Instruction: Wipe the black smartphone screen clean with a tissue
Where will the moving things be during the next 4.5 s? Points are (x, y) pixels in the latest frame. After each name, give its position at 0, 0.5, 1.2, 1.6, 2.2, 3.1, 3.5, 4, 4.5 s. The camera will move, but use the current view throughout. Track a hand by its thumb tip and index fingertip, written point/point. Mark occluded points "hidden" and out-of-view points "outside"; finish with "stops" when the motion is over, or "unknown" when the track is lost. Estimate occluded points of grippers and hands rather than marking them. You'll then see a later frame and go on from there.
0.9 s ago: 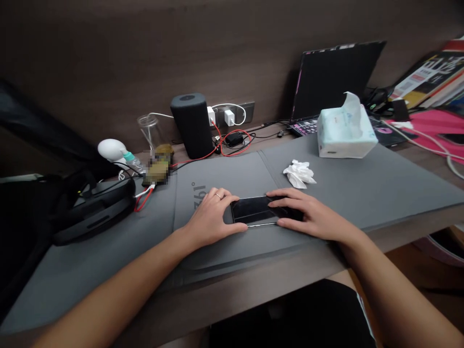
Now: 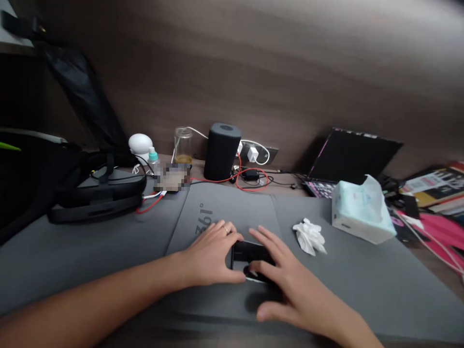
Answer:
crumpled white tissue: (310, 236) (310, 236) (310, 236) (306, 236) (290, 262) (280, 266) (273, 262) (263, 258) (257, 261)
right hand: (262, 320)/(252, 272) (247, 304)/(237, 262) (286, 299)/(282, 277) (311, 248)/(304, 229) (300, 277)/(290, 264) (294, 279)/(274, 267) (286, 271)/(278, 279) (272, 264)/(266, 271) (264, 269)/(259, 274)

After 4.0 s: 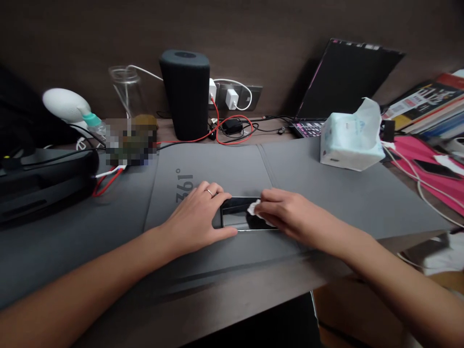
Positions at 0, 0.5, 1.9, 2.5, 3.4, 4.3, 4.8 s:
crumpled white tissue: (254, 209) (249, 213) (248, 211) (254, 209) (267, 215) (247, 207) (280, 210)
right hand: (264, 212)/(258, 219) (255, 219)/(251, 224) (253, 217)/(249, 223) (266, 230)/(243, 219) (275, 238)/(254, 221) (259, 230)/(238, 211) (287, 217)/(279, 205)

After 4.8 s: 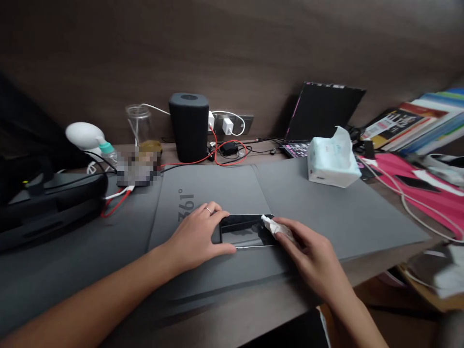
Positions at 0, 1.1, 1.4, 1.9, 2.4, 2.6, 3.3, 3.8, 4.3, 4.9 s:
crumpled white tissue: (273, 226) (242, 232) (263, 224) (234, 228) (236, 229) (252, 228) (271, 227) (259, 227) (230, 220) (247, 224)
right hand: (279, 233)/(272, 222) (254, 246)/(241, 247) (279, 234)/(266, 239) (248, 237)/(239, 241) (247, 240)/(239, 242) (262, 237)/(252, 238) (281, 236)/(275, 239) (268, 236)/(264, 242) (240, 229)/(235, 237) (261, 230)/(244, 226)

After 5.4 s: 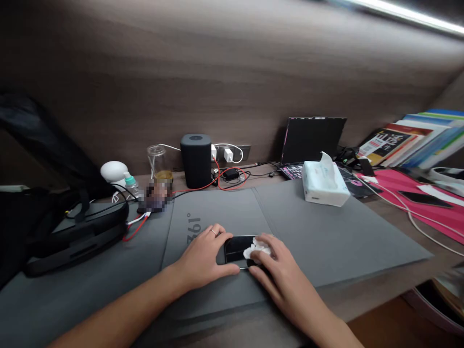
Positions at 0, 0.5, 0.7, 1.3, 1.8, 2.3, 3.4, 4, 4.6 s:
crumpled white tissue: (256, 249) (255, 261) (254, 259) (233, 253) (233, 255) (263, 247) (248, 245) (268, 265) (253, 251)
right hand: (255, 265)/(249, 254) (276, 274)/(250, 256) (276, 270)/(252, 254) (249, 272)/(228, 255) (247, 266)/(228, 261) (277, 256)/(260, 248) (258, 259)/(243, 249) (301, 291)/(262, 261) (265, 256)/(250, 251)

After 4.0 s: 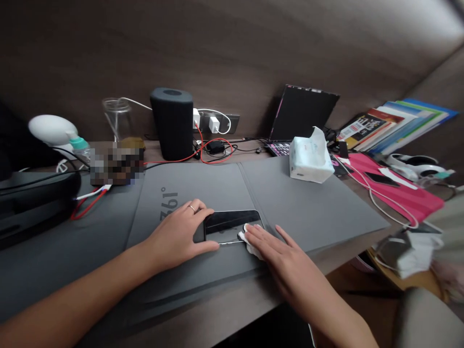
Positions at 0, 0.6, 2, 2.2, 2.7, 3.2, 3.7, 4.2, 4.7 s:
crumpled white tissue: (250, 239) (235, 226) (241, 236) (232, 227) (250, 222) (228, 215) (237, 223) (221, 227) (224, 224)
right hand: (279, 261)/(244, 235) (248, 231)/(233, 226) (252, 242)/(239, 233) (240, 237)/(231, 228) (260, 231)/(248, 223) (236, 222)/(227, 217) (244, 224)/(235, 222) (230, 230)/(224, 233) (231, 225)/(229, 230)

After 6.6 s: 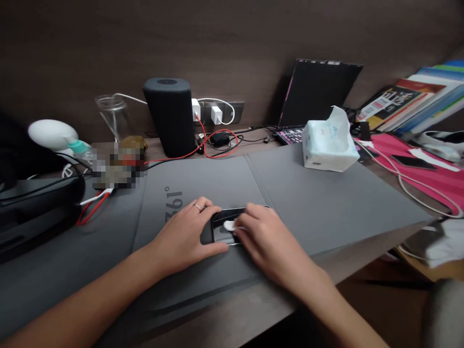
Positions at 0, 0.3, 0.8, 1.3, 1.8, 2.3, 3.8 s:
crumpled white tissue: (231, 225) (248, 219) (234, 219) (221, 224) (236, 220) (227, 223) (261, 224)
left hand: (225, 243)/(223, 216) (226, 243)/(223, 215) (224, 243)/(223, 215) (225, 244)/(221, 217) (226, 242)/(223, 215) (226, 240)/(223, 215) (220, 219)/(224, 202)
right hand: (238, 226)/(238, 235) (255, 220)/(252, 226) (242, 220)/(242, 226) (230, 224)/(228, 228) (224, 250)/(229, 219) (217, 272)/(224, 224) (256, 268)/(253, 226)

